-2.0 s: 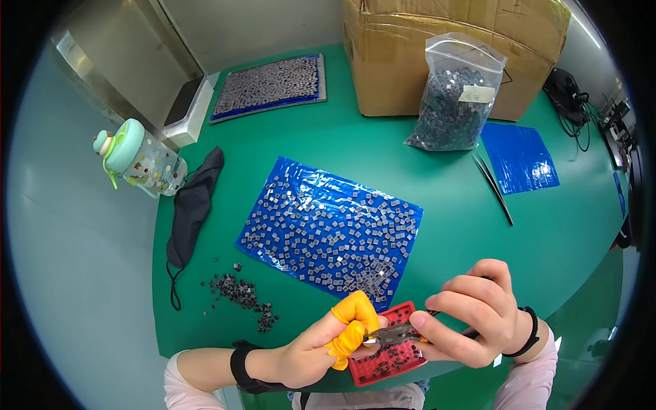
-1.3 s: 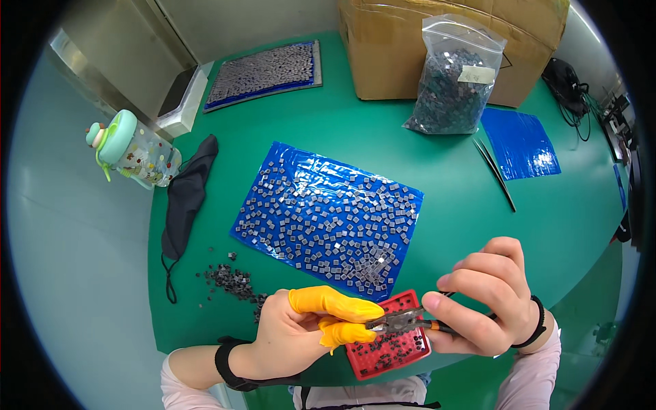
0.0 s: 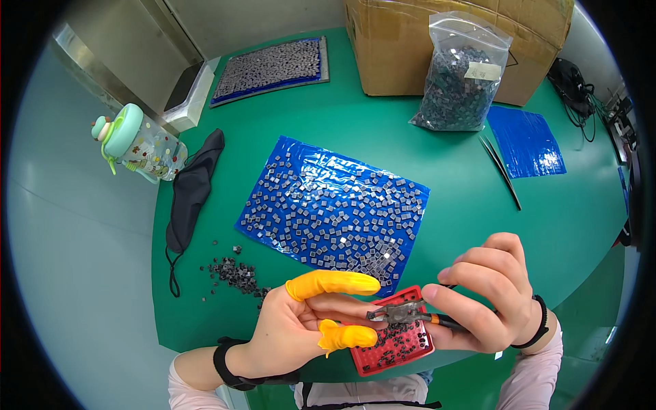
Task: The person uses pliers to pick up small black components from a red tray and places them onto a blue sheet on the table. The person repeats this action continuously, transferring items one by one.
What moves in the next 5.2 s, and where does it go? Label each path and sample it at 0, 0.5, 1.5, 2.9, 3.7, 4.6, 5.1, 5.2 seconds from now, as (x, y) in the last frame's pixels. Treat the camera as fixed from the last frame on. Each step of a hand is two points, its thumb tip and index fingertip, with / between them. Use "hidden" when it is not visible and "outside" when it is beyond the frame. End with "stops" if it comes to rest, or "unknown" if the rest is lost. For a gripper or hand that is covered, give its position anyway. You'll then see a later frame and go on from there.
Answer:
pliers with orange and black handles: (420, 314) (422, 317) (396, 325) (394, 332) (394, 334) (396, 333) (400, 321) (403, 313)
left hand: (370, 338)/(361, 289) (355, 328)/(369, 305) (283, 260)/(292, 242) (264, 281)/(275, 259) (296, 310)/(296, 279) (307, 290)/(312, 274) (317, 285)/(320, 272) (325, 295)/(326, 281)
right hand: (429, 316)/(429, 292) (428, 320)/(430, 295) (420, 331)/(407, 314) (418, 335)/(416, 319) (419, 335)/(411, 319) (419, 335)/(415, 319) (422, 323)/(418, 306) (420, 319)/(417, 298)

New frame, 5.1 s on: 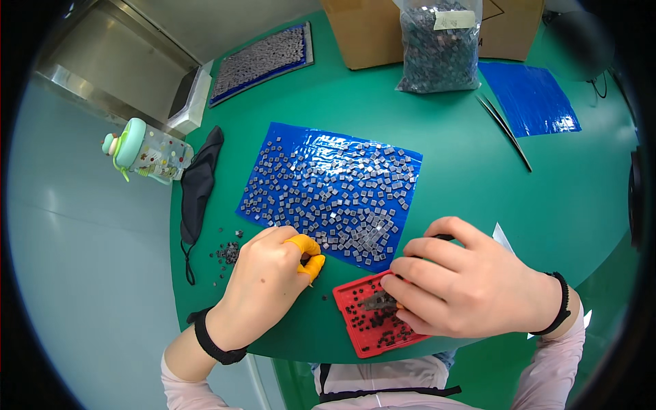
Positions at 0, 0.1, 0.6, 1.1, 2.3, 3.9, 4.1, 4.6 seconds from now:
pliers with orange and black handles: (392, 299) (393, 291) (405, 291) (405, 289) (400, 310) (402, 299) stops
small black square component: hidden hidden (348, 291) (351, 291) (347, 314) (348, 304) (347, 306) (347, 298)
left hand: (314, 264)/(314, 251) (319, 273)/(318, 259) (337, 298)/(343, 274) (337, 294)/(347, 275) (337, 301)/(356, 309) (347, 324)/(333, 287) (344, 318)/(333, 292) (339, 303)/(347, 281)
right hand: (417, 302)/(410, 283) (413, 297)/(405, 274) (415, 309)/(412, 266) (408, 311)/(413, 268) (401, 317)/(403, 289) (405, 318)/(407, 276) (404, 321)/(406, 279) (403, 315)/(408, 272)

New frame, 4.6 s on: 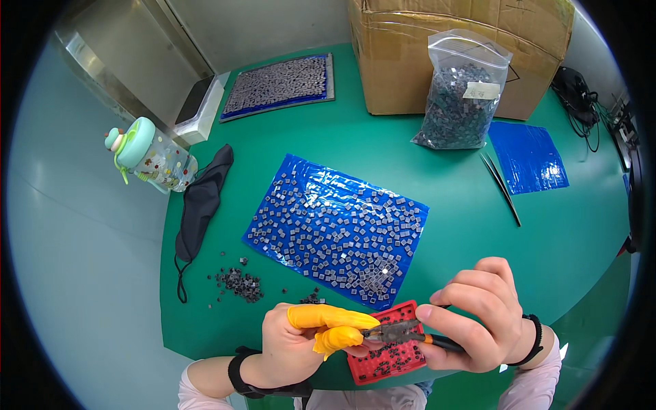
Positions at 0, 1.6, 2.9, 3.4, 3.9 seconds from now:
pliers with orange and black handles: (415, 331) (393, 342) (393, 345) (394, 349) (413, 332)
left hand: (360, 337)/(362, 317) (293, 288)/(300, 270) (289, 289)/(300, 274) (289, 308)/(292, 297) (346, 334)/(345, 311)
right hand: (412, 347)/(424, 313) (417, 348)/(406, 334) (416, 350)/(410, 338) (417, 352)/(416, 337) (422, 342)/(422, 311)

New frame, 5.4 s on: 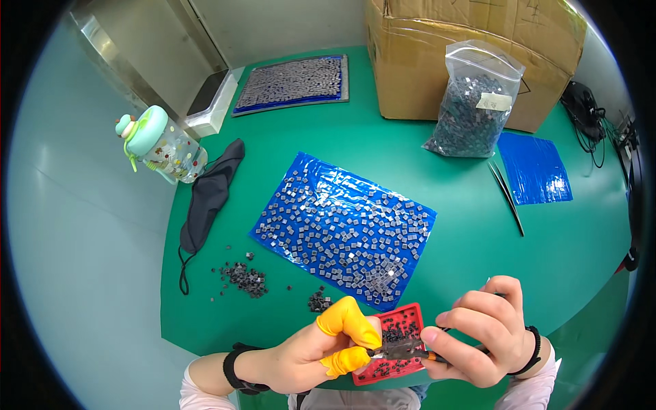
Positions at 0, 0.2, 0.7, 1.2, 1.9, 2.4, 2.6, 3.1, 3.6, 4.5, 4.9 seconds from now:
pliers with orange and black handles: (418, 350) (417, 355) (423, 340) (425, 341) (394, 344) (393, 350) stops
left hand: (360, 364)/(363, 343) (369, 362)/(372, 357) (358, 349)/(361, 320) (371, 347)/(369, 325) (279, 287)/(287, 271) (287, 284)/(287, 274) (286, 282)/(285, 272) (290, 272)/(308, 251) (296, 273)/(309, 255) (317, 271)/(335, 260) (316, 271)/(333, 257)
right hand: (418, 355)/(425, 335) (417, 357)/(423, 341) (420, 353)/(439, 322) (420, 356)/(440, 324) (411, 349)/(402, 334) (415, 352)/(408, 340) (416, 353)/(408, 340) (416, 354)/(411, 341) stops

